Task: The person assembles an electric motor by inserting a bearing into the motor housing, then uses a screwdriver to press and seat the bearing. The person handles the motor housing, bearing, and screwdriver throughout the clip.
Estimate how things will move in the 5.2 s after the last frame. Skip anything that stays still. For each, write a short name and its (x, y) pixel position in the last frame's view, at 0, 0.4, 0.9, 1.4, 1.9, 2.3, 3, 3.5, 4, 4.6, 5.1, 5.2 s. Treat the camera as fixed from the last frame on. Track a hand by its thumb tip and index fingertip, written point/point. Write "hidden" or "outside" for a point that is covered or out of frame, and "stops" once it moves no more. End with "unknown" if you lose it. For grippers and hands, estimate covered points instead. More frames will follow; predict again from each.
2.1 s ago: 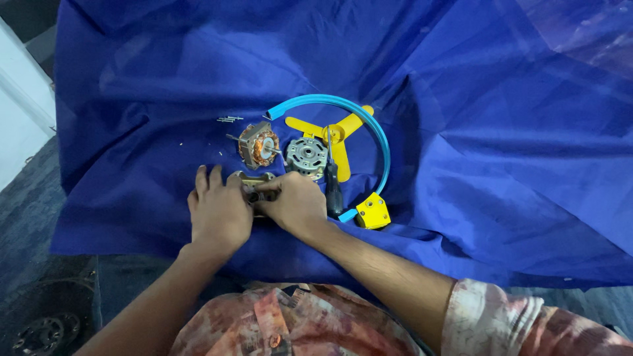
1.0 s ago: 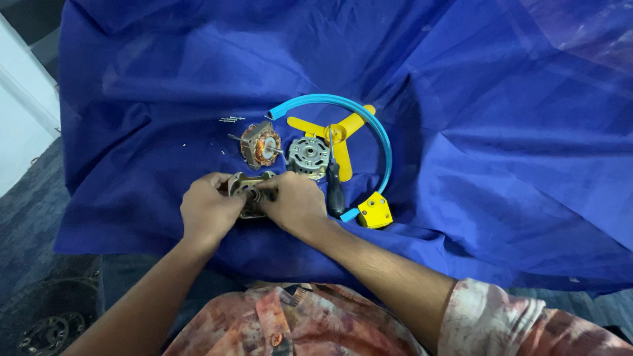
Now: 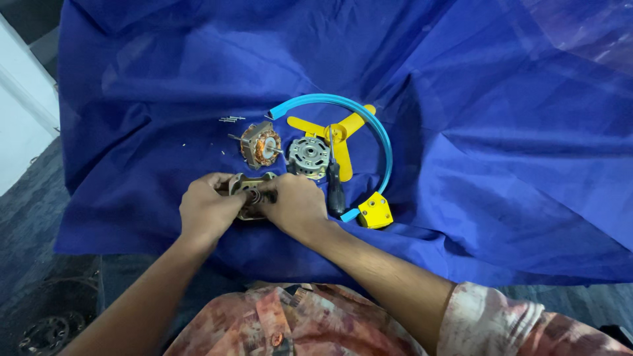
brass-coloured motor housing: (253, 197) (254, 197) (253, 199) (260, 195) (276, 130) (285, 114) (280, 119) (290, 119) (292, 119) (287, 123) stops
silver stepped bearing ring: (254, 197) (256, 198) (255, 201) (263, 172) (276, 132) (287, 116) (347, 118) hidden hidden hidden (332, 124) (331, 124)
left hand: (243, 195)/(236, 182) (247, 195)/(238, 183) (249, 194)/(239, 183) (255, 191)/(249, 193) (264, 120)/(274, 119) (267, 99)/(282, 102) (252, 104)/(267, 106) (271, 110)/(286, 114) (273, 115)/(288, 115) (280, 125)/(286, 118) stops
right hand: (256, 207)/(256, 191) (260, 210)/(259, 193) (262, 208)/(256, 191) (260, 210)/(263, 187) (281, 153)/(284, 124) (287, 138)/(294, 116) (337, 98)/(337, 109) (302, 133)/(311, 125) (305, 118)/(304, 121) (300, 119)/(307, 117) (300, 127)/(302, 111) (300, 128)/(300, 110)

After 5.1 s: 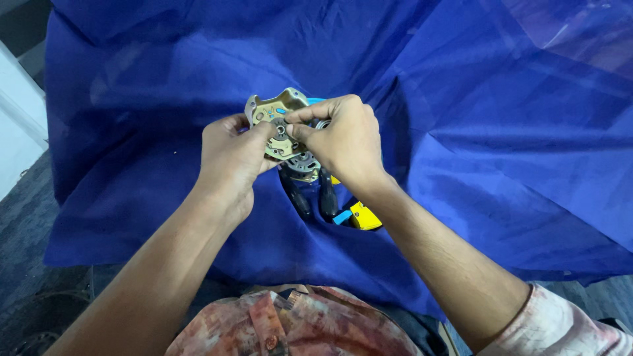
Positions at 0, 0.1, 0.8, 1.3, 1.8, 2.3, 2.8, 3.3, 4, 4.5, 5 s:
dark slotted spring washer: (280, 130) (280, 130) (279, 127) (276, 125) (279, 124) (279, 127) (278, 128) (278, 129) hidden hidden (281, 116)
left hand: (271, 126)/(276, 122) (271, 127)/(275, 122) (274, 126)/(275, 122) (273, 132)/(274, 119) (273, 127)/(278, 120) (274, 122)/(276, 119) (273, 121)/(275, 123) (270, 116)/(278, 121) (281, 122)/(277, 118) (279, 120)/(274, 114) (274, 113)/(275, 114)
right hand: (291, 129)/(293, 114) (292, 131)/(290, 113) (284, 126)/(287, 115) (281, 133)/(282, 111) (279, 135)/(283, 108) (282, 133)/(280, 110) (280, 137)/(278, 115) (281, 137)/(282, 117) (280, 137)/(288, 112) (279, 130)/(290, 109) (279, 129)/(292, 105)

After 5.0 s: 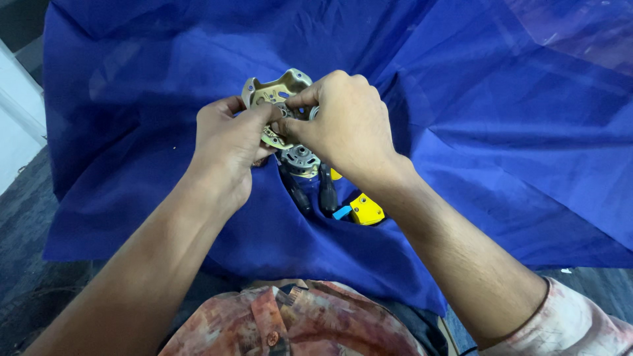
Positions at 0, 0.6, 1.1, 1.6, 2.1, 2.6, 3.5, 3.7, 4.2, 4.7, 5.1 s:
brass-coloured motor housing: (278, 108) (278, 105) (281, 105) (272, 103) (263, 117) (276, 121) (271, 119) (269, 118) (275, 115) (284, 115) (288, 113)
silver stepped bearing ring: (315, 113) (314, 111) (316, 110) (340, 85) (311, 100) (314, 107) (291, 103) (285, 102) (284, 113) (290, 115) (293, 115)
dark slotted spring washer: (280, 112) (282, 109) (281, 111) (266, 109) (261, 122) (273, 126) (270, 125) (269, 125) hidden hidden hidden
left hand: (273, 108)/(274, 110) (274, 99)/(273, 107) (261, 81)/(278, 100) (239, 82)/(261, 96) (235, 100)/(254, 107) (248, 105)/(265, 110) (232, 105)/(261, 108) (231, 106)/(259, 106) (240, 111)/(266, 108) (253, 113)/(278, 111) (256, 110)/(278, 111)
right hand: (279, 125)/(292, 100) (282, 123)/(292, 98) (279, 123)/(293, 89) (330, 88)/(334, 65) (311, 103)/(307, 83) (304, 118)/(307, 96) (278, 110)/(285, 89) (274, 118)/(283, 86) (275, 125)/(288, 94) (281, 125)/(291, 97) (285, 127)/(293, 99)

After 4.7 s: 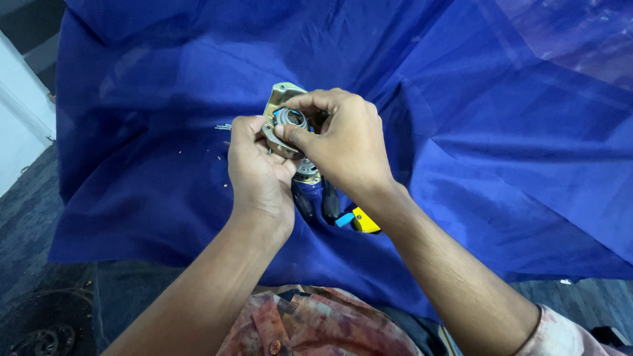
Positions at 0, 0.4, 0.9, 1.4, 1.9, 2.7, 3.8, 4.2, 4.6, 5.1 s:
brass-coloured motor housing: (286, 121) (290, 119) (291, 117) (291, 115) (285, 115) (297, 91) (301, 98) (301, 93) (302, 96) (302, 101)
silver stepped bearing ring: (292, 121) (295, 122) (294, 122) (295, 121) (286, 119) (293, 94) (298, 102) (294, 100) (297, 101) (299, 106)
left hand: (255, 118)/(279, 117) (258, 116)/(280, 117) (261, 115)/(278, 118) (294, 121)/(281, 110) (286, 115)/(268, 108) (293, 90)/(267, 78) (295, 95)/(281, 92) (290, 97)/(282, 87) (296, 99)/(276, 87) (298, 100)/(280, 90)
right hand: (282, 130)/(292, 104) (286, 132)/(295, 105) (287, 131)/(293, 104) (289, 128)/(294, 102) (292, 122)/(300, 81) (307, 90)/(299, 87) (315, 97)/(305, 92) (311, 90)/(300, 89) (310, 95)/(299, 92) (313, 100)/(303, 100)

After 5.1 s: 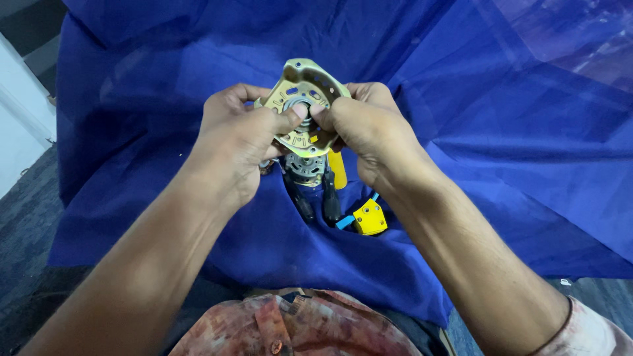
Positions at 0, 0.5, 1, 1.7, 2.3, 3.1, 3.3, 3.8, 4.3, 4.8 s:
brass-coloured motor housing: (304, 108) (304, 84) (302, 76) (309, 69) (310, 71) (308, 72) (305, 76) (309, 71) (309, 71) (309, 79)
silver stepped bearing ring: (301, 113) (301, 92) (297, 84) (304, 75) (304, 78) (302, 82) (299, 87) (305, 75) (305, 78) (305, 89)
left hand: (301, 107)/(283, 97) (301, 100)/(290, 61) (297, 90)/(291, 51) (294, 74)/(301, 49) (305, 68)/(295, 51) (306, 79)/(300, 69) (302, 82)/(295, 71) (292, 63)/(302, 58) (294, 68)/(303, 56) (297, 80)/(300, 77)
right hand: (315, 107)/(305, 107) (319, 83)/(307, 78) (311, 72)/(304, 72) (309, 70)/(308, 60) (319, 58)/(305, 58) (318, 60)/(307, 53) (315, 66)/(307, 60) (322, 55)/(311, 52) (321, 58)/(312, 53) (321, 74)/(308, 68)

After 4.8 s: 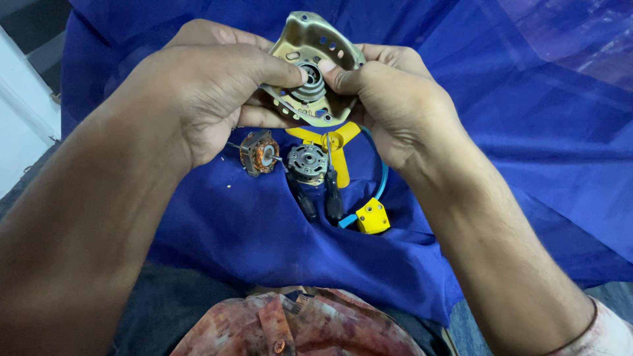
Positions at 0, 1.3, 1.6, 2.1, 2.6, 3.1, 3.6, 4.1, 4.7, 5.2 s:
brass-coloured motor housing: (312, 70) (302, 85) (299, 87) (309, 47) (308, 47) (317, 67) (316, 69) (306, 76) stops
silver stepped bearing ring: (308, 80) (299, 97) (296, 97) (299, 54) (301, 50) (316, 74) (315, 68) (352, 35) (372, 60) (348, 78)
left hand: (299, 70)/(302, 68) (289, 84)/(288, 81) (289, 76)/(289, 78) (293, 46)/(296, 40) (292, 27)/(294, 25) (300, 35)/(315, 54) (294, 38)/(311, 56) (291, 68)/(295, 75) (293, 75)/(287, 80) (291, 72)/(300, 77)
right hand: (324, 65)/(311, 59) (310, 91)/(305, 61) (307, 89)/(309, 60) (317, 45)/(341, 14) (340, 30)/(359, 5) (314, 78)/(322, 48) (314, 74)/(327, 45) (375, 13)/(361, 26) (386, 27)/(363, 39) (306, 98)/(314, 67)

